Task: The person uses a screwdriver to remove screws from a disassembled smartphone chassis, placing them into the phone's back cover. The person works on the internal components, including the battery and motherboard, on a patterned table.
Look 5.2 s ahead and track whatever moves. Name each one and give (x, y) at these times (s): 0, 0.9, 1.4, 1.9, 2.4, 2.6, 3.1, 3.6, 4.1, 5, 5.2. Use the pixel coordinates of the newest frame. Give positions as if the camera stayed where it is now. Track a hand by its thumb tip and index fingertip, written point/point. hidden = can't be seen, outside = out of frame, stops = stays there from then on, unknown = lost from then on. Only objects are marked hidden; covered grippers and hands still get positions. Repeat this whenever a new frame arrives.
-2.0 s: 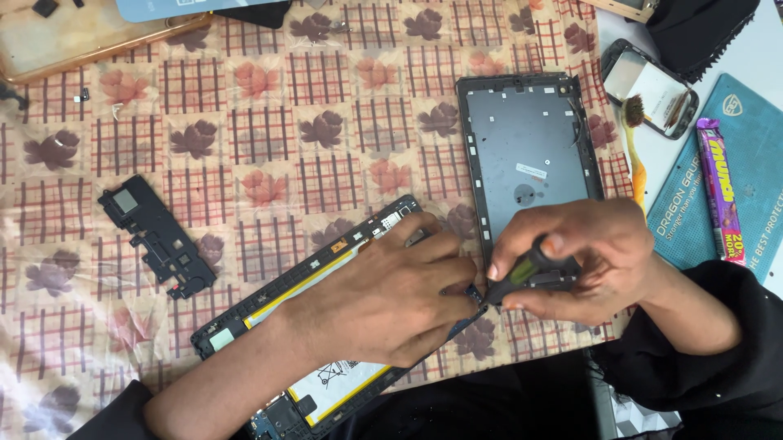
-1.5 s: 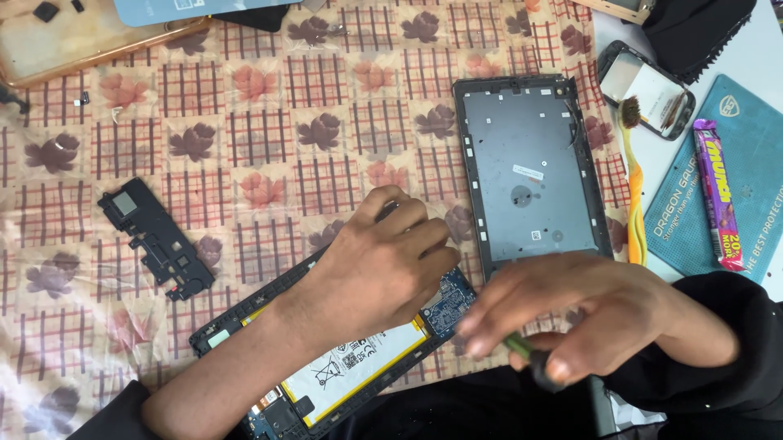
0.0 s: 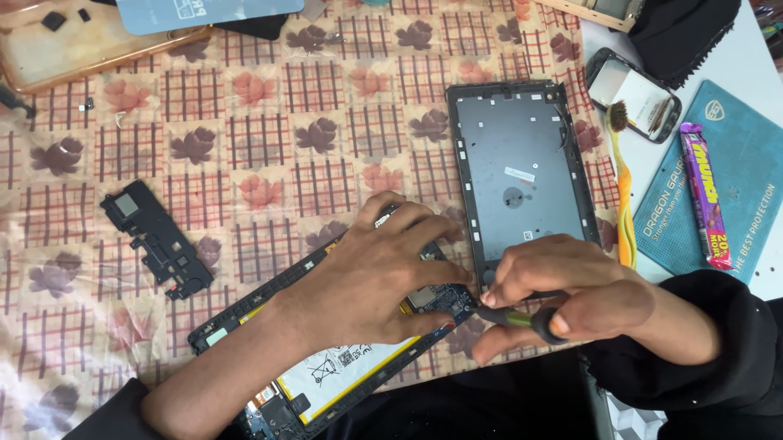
green and black screwdriver: (516, 318) (531, 220) (590, 106) (590, 104) (590, 104) (589, 102) (587, 106) (589, 105) (525, 174) (489, 199) (488, 202)
left hand: (443, 331)/(457, 290) (423, 233)/(448, 233) (397, 217)/(404, 202) (397, 216)/(405, 205) (399, 216)/(404, 207) (398, 215)/(405, 207) (400, 217)/(407, 207) (404, 221)/(411, 211) (426, 249)/(433, 226) (432, 253)/(433, 231) (437, 263)/(434, 240)
right hand: (510, 342)/(524, 329) (521, 236)/(573, 172) (562, 125)/(668, 43) (564, 131)/(661, 46) (562, 134)/(653, 48) (563, 128)/(658, 47) (575, 133)/(643, 49) (571, 129)/(649, 43) (506, 200)/(580, 99) (474, 232)/(521, 139) (473, 233)/(518, 140)

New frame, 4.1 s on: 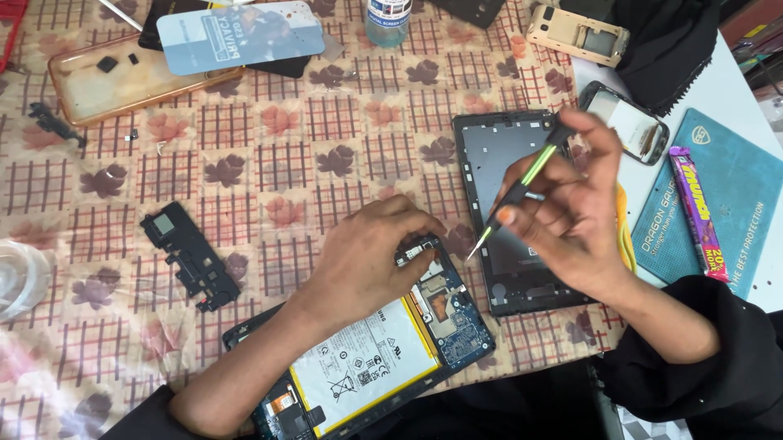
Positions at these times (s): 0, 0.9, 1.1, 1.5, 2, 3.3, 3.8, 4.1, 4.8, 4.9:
green and black screwdriver: (521, 187) (489, 211) (488, 214) (487, 214) (488, 215) (492, 234) stops
left hand: (432, 259)/(438, 237) (438, 263)/(438, 243) (443, 273)/(440, 252) (444, 291)/(444, 280) (434, 295)/(428, 290) (425, 278)/(432, 269) (425, 280)/(433, 272) (424, 283)/(437, 274) (424, 286)/(435, 284) (425, 285)/(435, 284)
right hand: (505, 211)/(566, 119) (477, 242)/(516, 155) (475, 243)/(513, 156) (476, 243)/(513, 155) (477, 245)/(515, 157) (479, 264)/(525, 195) (479, 263)/(525, 190) (479, 263)/(524, 191) (483, 265)/(524, 196) (483, 266)/(524, 197)

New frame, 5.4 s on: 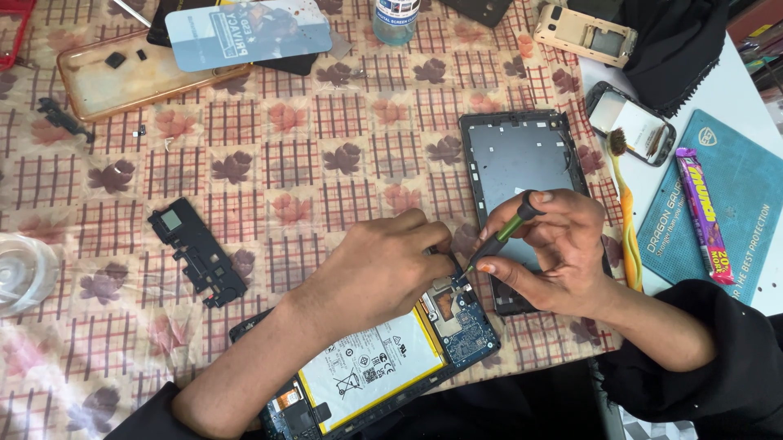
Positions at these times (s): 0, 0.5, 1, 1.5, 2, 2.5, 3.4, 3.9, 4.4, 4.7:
green and black screwdriver: (500, 236) (501, 239) (503, 241) (504, 240) (501, 241) (498, 242) (499, 245) (501, 253) (495, 273) (504, 266)
left hand: (430, 278)/(439, 273) (433, 278)/(440, 271) (437, 286)/(439, 277) (440, 298)/(440, 294) (438, 294)/(444, 283) (438, 293)/(440, 285) (436, 292)/(438, 284) (430, 280)/(429, 278) (433, 272)/(429, 267) (427, 269)/(430, 251)
right hand: (488, 268)/(536, 200) (490, 267)/(536, 203) (490, 269)/(539, 208) (492, 270)/(541, 205) (490, 272)/(539, 208) (488, 271)/(536, 206) (488, 277)/(535, 218) (495, 284)/(537, 229) (482, 308)/(508, 257) (482, 298)/(521, 240)

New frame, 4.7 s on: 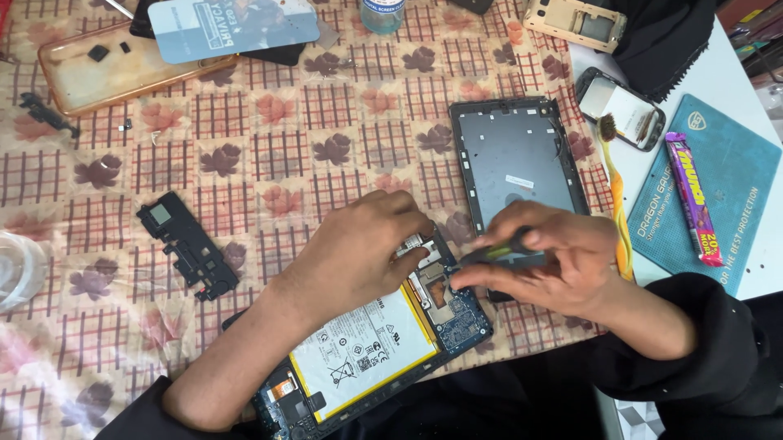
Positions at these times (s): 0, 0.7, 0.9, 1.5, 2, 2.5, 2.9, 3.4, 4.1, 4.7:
green and black screwdriver: (493, 253) (480, 264) (480, 267) (575, 106) (545, 141) (537, 144) (541, 143) (552, 144) (547, 149) (490, 188)
opened tablet chassis with battery: (356, 334) (352, 334) (351, 335) (352, 337) (350, 338) (360, 341) (357, 340) (356, 337) (370, 344) (369, 345)
left hand: (417, 259)/(420, 241) (409, 233)/(422, 208) (407, 238)/(419, 208) (410, 236)/(421, 217) (401, 232)/(418, 218) (407, 241)/(428, 226) (400, 264)/(422, 224) (402, 256)/(419, 223) (422, 259)/(445, 233) (421, 264)/(418, 260)
right hand: (472, 286)/(509, 226) (478, 286)/(508, 252) (467, 297)/(504, 246) (561, 128)/(648, 59) (531, 166)/(584, 89) (525, 169)/(574, 91) (525, 167)/(595, 88) (539, 169)/(595, 89) (533, 173)/(582, 97) (485, 211)/(524, 125)

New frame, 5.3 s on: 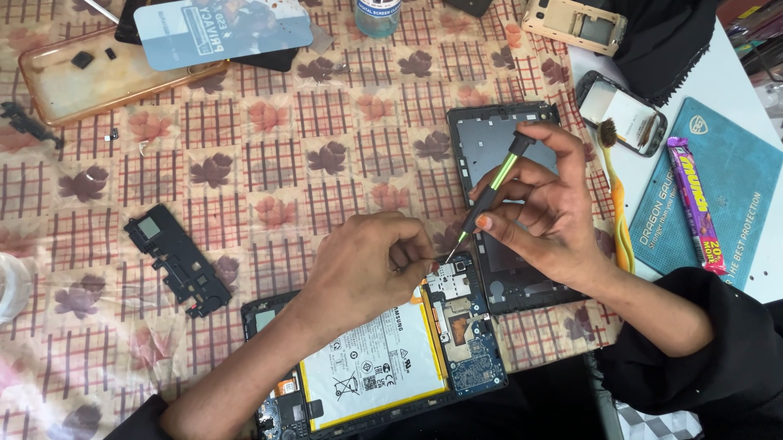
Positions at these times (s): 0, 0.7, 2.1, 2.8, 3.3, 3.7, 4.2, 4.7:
green and black screwdriver: (488, 194) (489, 198) (495, 198) (501, 200) (499, 209) (500, 212) stops
left hand: (427, 271)/(419, 264) (433, 275)/(440, 261) (436, 275)/(432, 267) (439, 277)/(435, 269) (427, 272)/(440, 254) (426, 273)/(442, 251) (421, 271)/(442, 245) (425, 274)/(439, 251)
right hand: (484, 218)/(522, 132) (487, 220)/(528, 134) (492, 222)/(536, 138) (494, 227)/(544, 144) (490, 238)/(539, 155) (493, 240)/(542, 162) (494, 242)/(544, 173) (495, 244)/(544, 173)

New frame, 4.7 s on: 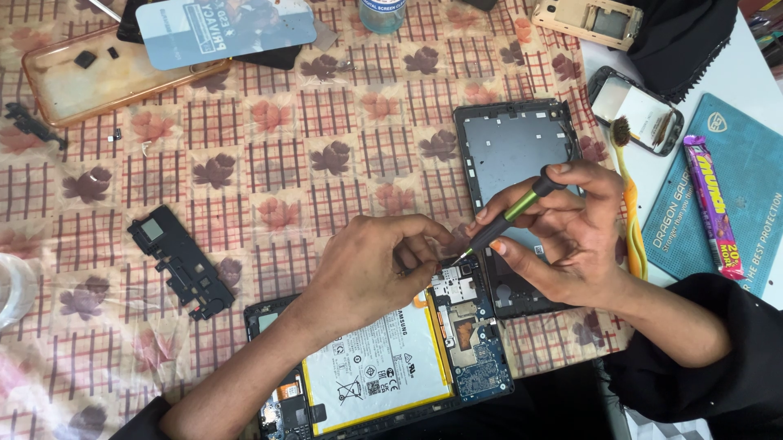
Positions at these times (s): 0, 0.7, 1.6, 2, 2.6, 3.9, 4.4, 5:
green and black screwdriver: (508, 218) (490, 248) (464, 259) (475, 245) (469, 241) (480, 215) (507, 191) (603, 158)
left hand: (429, 274)/(443, 251) (427, 267)/(440, 253) (420, 271)/(438, 249) (420, 263)/(429, 253) (422, 269)/(436, 245) (430, 278)/(434, 270) (424, 269)/(430, 255) (435, 268)/(438, 251)
right hand: (500, 245)/(551, 173) (487, 280)/(509, 232) (478, 287)/(483, 259) (478, 271)/(493, 227) (472, 273)/(497, 235) (482, 235)/(520, 178) (497, 210)/(559, 145) (584, 171)/(702, 120)

